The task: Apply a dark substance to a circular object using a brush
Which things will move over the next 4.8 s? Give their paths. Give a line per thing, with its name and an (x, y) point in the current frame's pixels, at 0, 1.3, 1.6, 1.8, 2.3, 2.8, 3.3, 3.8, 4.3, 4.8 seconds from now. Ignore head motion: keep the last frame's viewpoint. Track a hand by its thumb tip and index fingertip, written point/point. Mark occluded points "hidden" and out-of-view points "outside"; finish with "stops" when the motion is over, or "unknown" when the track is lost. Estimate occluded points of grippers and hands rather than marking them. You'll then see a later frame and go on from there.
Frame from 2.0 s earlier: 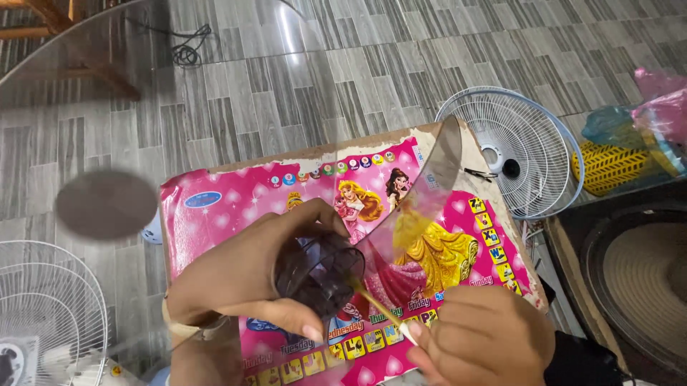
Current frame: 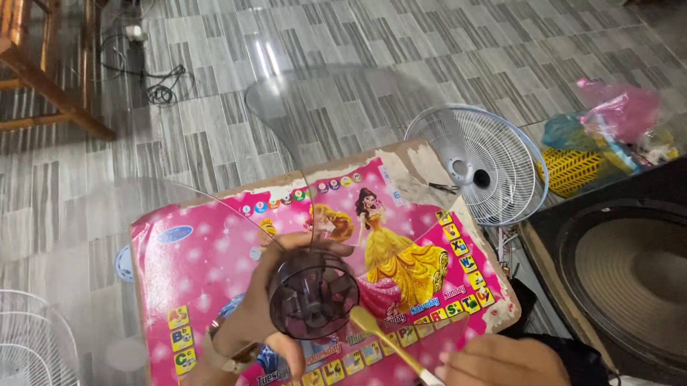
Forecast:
translucent fan blade with dark hub: (313, 294) (321, 335) (328, 358) (327, 355) (339, 346) (343, 351) (324, 345) (339, 335) (340, 329) (332, 314)
white and yellow toothbrush: (427, 376) (395, 369) (424, 384) outside outside (445, 362) (435, 354) (441, 321) (421, 314) (435, 355)
left hand: (295, 372)/(318, 240) (328, 381)/(335, 300) outside/(351, 338) (337, 379)/(340, 327) (345, 364)/(318, 313) (313, 340)/(338, 300) (342, 359)/(321, 301) (372, 367)/(321, 302) (361, 380)/(331, 290) (357, 360)/(326, 282)
right hand: (453, 375)/(444, 364) (415, 383)/(421, 373) (481, 379)/(474, 371) outside outside (458, 364)/(450, 358) (424, 357)/(431, 351) (429, 322)/(434, 324) (407, 320)/(409, 311) (402, 345)/(411, 338)

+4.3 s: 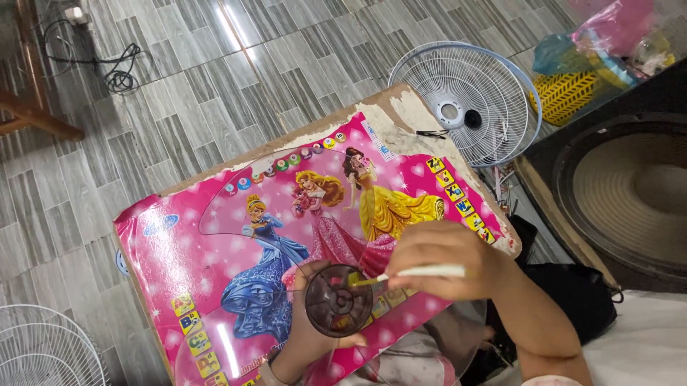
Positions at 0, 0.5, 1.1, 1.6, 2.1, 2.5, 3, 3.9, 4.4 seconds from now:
translucent fan blade with dark hub: (338, 300) (329, 288) (326, 289) (330, 292) (331, 299) (325, 294) (291, 257) (295, 264) (302, 269)
white and yellow toothbrush: (406, 274) (422, 312) (451, 309) (430, 294) (415, 287) (471, 321) (542, 275) (373, 269) (357, 270)
left hand: (364, 345)/(324, 265) (358, 326)/(318, 258) (354, 327)/(315, 259) (358, 331)/(318, 261) (356, 337)/(317, 264) (351, 336)/(313, 260) (311, 292)/(292, 252) (328, 278)/(271, 245) (337, 280)/(281, 250)
right hand: (392, 283)/(393, 274) (389, 308)/(397, 299) (422, 305)/(428, 301) (401, 292)/(407, 286) (396, 286)/(404, 281) (457, 325)/(466, 314) (555, 280)/(547, 270) (365, 270)/(368, 263) (348, 280)/(356, 268)

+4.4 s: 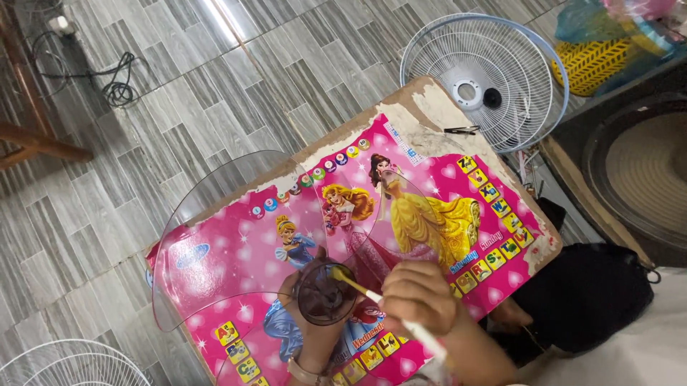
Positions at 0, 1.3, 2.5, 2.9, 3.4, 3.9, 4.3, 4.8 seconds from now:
translucent fan blade with dark hub: (324, 292) (332, 288) (346, 286) (353, 291) (343, 286) (347, 285) (343, 295) (340, 296)
white and yellow toothbrush: (389, 307) (408, 281) (415, 194) (437, 136) (429, 135) (426, 136) (435, 130) (399, 222)
left hand: (360, 300)/(300, 274) (364, 309)/(312, 262) (377, 320)/(333, 258) (377, 328)/(341, 263) (369, 324)/(328, 261) (372, 323)/(331, 262) (366, 330)/(327, 265) (366, 332)/(325, 263)
right hand: (380, 320)/(387, 304) (402, 314)/(393, 281) (422, 155)/(418, 180) (461, 109)/(446, 129) (446, 111)/(435, 127) (439, 115)/(431, 130) (450, 124)/(436, 123) (405, 206)/(395, 213)

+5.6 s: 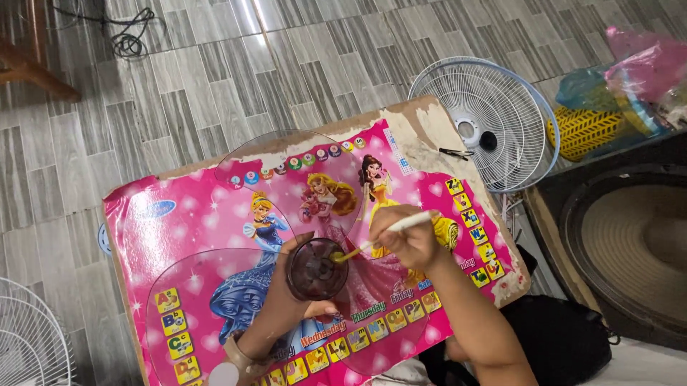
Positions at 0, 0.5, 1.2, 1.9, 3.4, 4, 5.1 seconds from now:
white and yellow toothbrush: (384, 234) (384, 251) (387, 258) (386, 258) (393, 248) (398, 227) (397, 228)
right hand: (383, 233)/(374, 236) (372, 252)/(373, 248) (380, 259)/(380, 254) (385, 261)/(382, 254) (402, 240)/(388, 247) (403, 218)/(390, 230) (400, 224)/(406, 221)

